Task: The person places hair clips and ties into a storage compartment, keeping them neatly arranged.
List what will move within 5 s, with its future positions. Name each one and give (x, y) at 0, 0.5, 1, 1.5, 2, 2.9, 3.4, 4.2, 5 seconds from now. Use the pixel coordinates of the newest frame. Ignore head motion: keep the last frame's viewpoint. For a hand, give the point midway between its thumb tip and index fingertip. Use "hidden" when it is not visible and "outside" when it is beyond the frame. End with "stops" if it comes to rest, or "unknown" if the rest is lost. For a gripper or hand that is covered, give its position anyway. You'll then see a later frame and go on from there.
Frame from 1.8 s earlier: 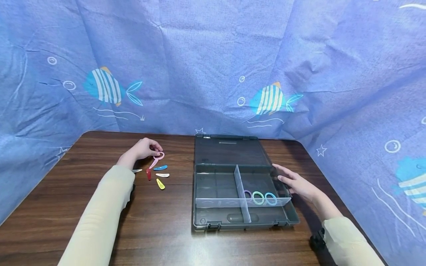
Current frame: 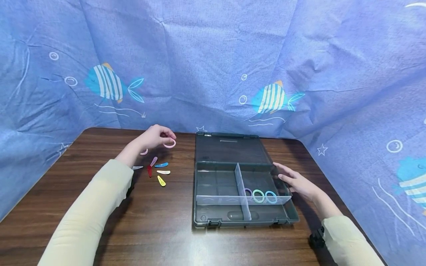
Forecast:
pink hair tie: (169, 143) (174, 142) (184, 140) (199, 138) (215, 142) (247, 159) (252, 169) (249, 178) (247, 182)
left hand: (173, 140) (178, 139) (190, 136) (204, 135) (223, 140) (254, 158) (258, 167) (256, 180) (254, 178)

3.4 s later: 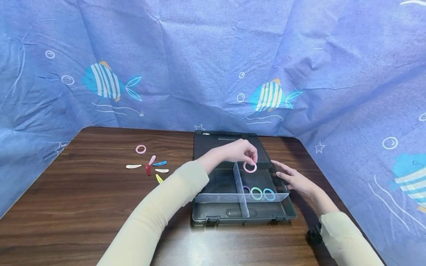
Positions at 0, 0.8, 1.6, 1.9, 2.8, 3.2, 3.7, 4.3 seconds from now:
pink hair tie: (250, 167) (247, 176) (245, 180) stops
left hand: (256, 165) (254, 177) (252, 176) (249, 170) (230, 164) (215, 156) (194, 144) (167, 138)

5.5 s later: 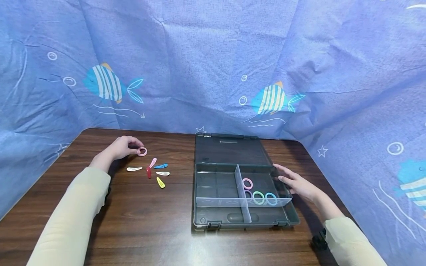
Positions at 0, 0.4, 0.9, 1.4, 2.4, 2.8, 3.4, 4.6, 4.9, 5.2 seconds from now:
pink hair tie: (142, 151) (144, 154) (144, 157) (145, 157) (160, 148) (171, 144) (185, 139) (225, 140) (237, 141) (248, 145)
left hand: (140, 149) (140, 153) (140, 155) (143, 153) (164, 146) (174, 140) (190, 135) (233, 136) (245, 137) (256, 141)

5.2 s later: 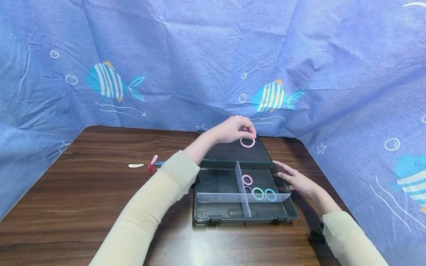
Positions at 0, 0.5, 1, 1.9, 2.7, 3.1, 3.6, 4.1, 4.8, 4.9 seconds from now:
pink hair tie: (248, 141) (261, 150) (266, 160) (260, 179) stops
left hand: (255, 138) (268, 146) (273, 157) (265, 179) (264, 180) (265, 175) (262, 170) (253, 165) (224, 159) (219, 158)

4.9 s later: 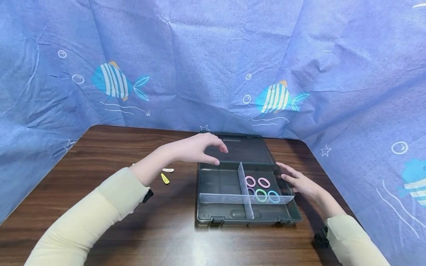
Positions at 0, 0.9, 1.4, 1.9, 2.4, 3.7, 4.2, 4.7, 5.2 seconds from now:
yellow hair clip: (165, 178) (165, 178) (165, 178) (167, 180) (167, 180) (187, 167) (199, 163) (211, 163) (220, 173)
left hand: (223, 159) (179, 168) (172, 176) (168, 181) (167, 183) (188, 167) (199, 163) (212, 164) (225, 173)

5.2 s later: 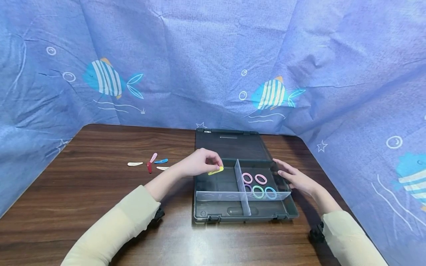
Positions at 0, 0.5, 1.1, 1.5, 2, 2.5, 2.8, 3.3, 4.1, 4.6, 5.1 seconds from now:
yellow hair clip: (216, 171) (228, 182) (230, 189) stops
left hand: (221, 170) (232, 181) (234, 189) (233, 192) (234, 192) (234, 189) (229, 185) (212, 177) (173, 161) (164, 160) (164, 165)

